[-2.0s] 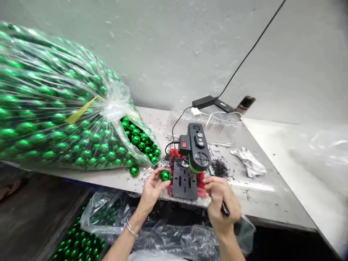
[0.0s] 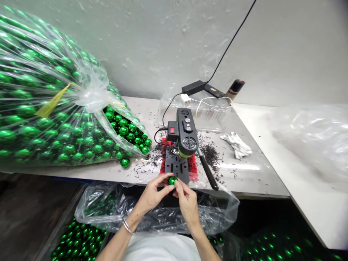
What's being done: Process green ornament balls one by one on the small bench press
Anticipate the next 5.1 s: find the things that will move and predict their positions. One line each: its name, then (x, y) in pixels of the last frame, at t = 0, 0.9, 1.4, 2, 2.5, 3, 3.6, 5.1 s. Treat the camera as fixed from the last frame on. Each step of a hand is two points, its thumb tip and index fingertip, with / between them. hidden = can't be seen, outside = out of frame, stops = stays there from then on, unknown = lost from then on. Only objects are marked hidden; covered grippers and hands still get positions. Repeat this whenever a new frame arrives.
black press lever handle: (209, 173) (209, 173) (211, 180) (199, 190) (199, 190) (208, 187) (207, 189) (199, 192)
green ornament ball: (173, 182) (176, 162) (178, 164) (177, 163) (176, 164) (163, 213) hidden hidden
green ornament ball: hidden hidden hidden hidden hidden hidden (143, 141) (177, 163)
left hand: (173, 186)/(173, 175) (177, 166)/(174, 158) (181, 169)/(179, 160) (181, 169)/(179, 160) (181, 168)/(178, 160) (156, 158)/(155, 149) (150, 142)/(148, 139) (180, 168)/(178, 161)
right hand: (178, 181)/(172, 178) (190, 192)/(184, 186) (198, 177)/(199, 166) (194, 179)/(188, 181) (196, 174)/(191, 181) (200, 167)/(195, 180) (199, 169)/(194, 180) (195, 179)/(188, 179)

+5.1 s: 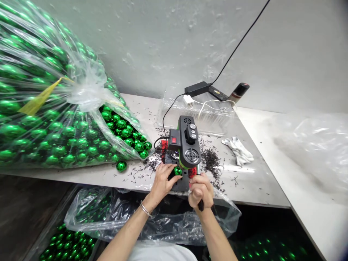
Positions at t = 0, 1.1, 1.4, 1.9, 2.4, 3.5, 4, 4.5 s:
black press lever handle: (201, 204) (214, 203) (213, 204) (217, 203) (216, 204) (209, 207) (200, 204) (209, 206)
green ornament ball: (178, 170) (156, 222) hidden hidden hidden hidden hidden hidden
green ornament ball: hidden hidden (135, 147) (162, 172) (175, 174) (178, 171) (178, 171) (176, 174)
left hand: (179, 174)/(178, 166) (150, 161)/(147, 149) (145, 148)/(143, 140) (164, 170)/(165, 162) (176, 175)/(175, 167) (180, 175)/(178, 167) stops
right hand: (197, 190)/(189, 190) (205, 178)/(198, 191) (204, 179)/(197, 192) (207, 176)/(200, 189) (206, 178)/(200, 190) (202, 185)/(194, 191) (198, 190)/(189, 190) (203, 183)/(196, 192)

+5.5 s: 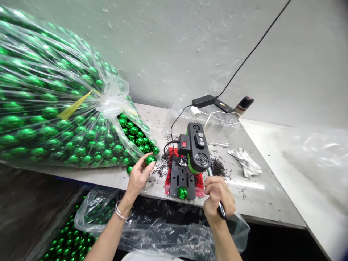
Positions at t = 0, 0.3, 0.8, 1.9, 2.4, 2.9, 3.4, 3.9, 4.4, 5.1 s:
black press lever handle: (221, 210) (221, 210) (221, 210) (215, 212) (208, 211) (212, 212) (224, 208) (222, 209) (222, 209) (208, 210)
green ornament ball: (151, 160) (161, 171) (168, 171) (187, 177) (187, 177) (184, 180) (164, 216) hidden hidden hidden
green ornament ball: hidden hidden hidden hidden hidden hidden hidden (144, 153) (176, 175) (186, 176)
left hand: (153, 161)/(153, 155) (158, 169)/(161, 164) (168, 170)/(167, 167) (187, 183)/(186, 175) (188, 183)/(187, 175) (187, 182)/(186, 172) (161, 173)/(161, 162) (151, 156)/(150, 148) (178, 176)/(176, 169) (187, 182)/(185, 174)
right hand: (213, 185)/(206, 197) (212, 186)/(205, 196) (213, 185)/(206, 197) (208, 191)/(201, 196) (205, 197)/(196, 196) (209, 191)/(201, 197) (213, 183)/(206, 195) (213, 184)/(207, 197) (213, 185)/(206, 196) (206, 194)/(197, 197)

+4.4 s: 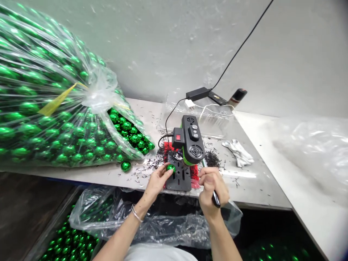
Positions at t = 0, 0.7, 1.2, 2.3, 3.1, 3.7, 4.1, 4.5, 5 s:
black press lever handle: (216, 199) (203, 200) (202, 200) (217, 196) (216, 198) stops
green ornament ball: (171, 169) (181, 169) (181, 171) (166, 205) hidden hidden hidden hidden hidden
green ornament ball: hidden hidden hidden hidden (144, 154) (157, 167) (156, 168) (172, 171) (180, 169)
left hand: (173, 169)/(172, 163) (183, 175)/(181, 168) (182, 174)/(181, 167) (156, 165)/(158, 161) (152, 156)/(147, 149) (165, 169)/(160, 161) (157, 166)/(161, 164) (176, 173)/(173, 165) (181, 173)/(179, 166)
right hand: (208, 176)/(201, 187) (201, 185)/(193, 188) (198, 186)/(190, 187) (207, 173)/(201, 186) (207, 175)/(201, 187) stops

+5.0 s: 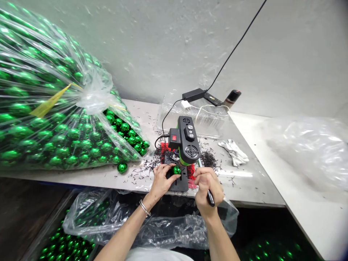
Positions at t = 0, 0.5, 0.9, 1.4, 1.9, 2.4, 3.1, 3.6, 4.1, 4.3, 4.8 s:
black press lever handle: (210, 197) (204, 200) (199, 199) (205, 199) (212, 196) (210, 197) (210, 197) (210, 197) (214, 194) stops
green ornament ball: (177, 170) (177, 171) (178, 171) (176, 172) (158, 233) hidden hidden hidden hidden hidden hidden
green ornament ball: hidden hidden hidden hidden hidden (146, 144) (166, 168) (165, 174) (174, 170) (175, 171) (164, 179)
left hand: (178, 174)/(176, 167) (179, 175)/(177, 168) (179, 176)/(176, 167) (179, 175)/(176, 167) (158, 171)/(158, 164) (149, 148)/(149, 141) (167, 168)/(166, 161) (168, 180)/(167, 167) (175, 175)/(174, 166) (177, 176)/(177, 167) (168, 182)/(168, 173)
right hand: (202, 176)/(195, 187) (198, 182)/(191, 187) (195, 186)/(188, 188) (201, 180)/(193, 187) (202, 174)/(197, 186) (202, 176)/(197, 187) (203, 175)/(196, 187) (203, 176)/(195, 187) (204, 173)/(198, 184) stops

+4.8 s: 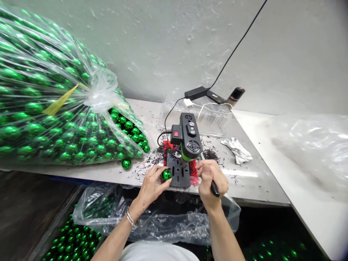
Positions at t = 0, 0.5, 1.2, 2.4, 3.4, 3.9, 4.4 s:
black press lever handle: (214, 188) (214, 189) (214, 188) (208, 193) (200, 194) (218, 187) (212, 191)
green ornament ball: (166, 175) (166, 174) (169, 165) (179, 167) (179, 167) (177, 182) hidden
left hand: (170, 178)/(170, 170) (169, 179)/(168, 169) (173, 166)/(170, 161) (179, 171)/(179, 163) (180, 172)/(179, 164) (181, 193)/(179, 175) (134, 163)/(130, 158)
right hand: (204, 167)/(198, 178) (204, 167)/(197, 177) (203, 167)/(197, 176) (201, 174)/(194, 181) (196, 181)/(188, 182) (208, 165)/(199, 177) (204, 170)/(197, 180)

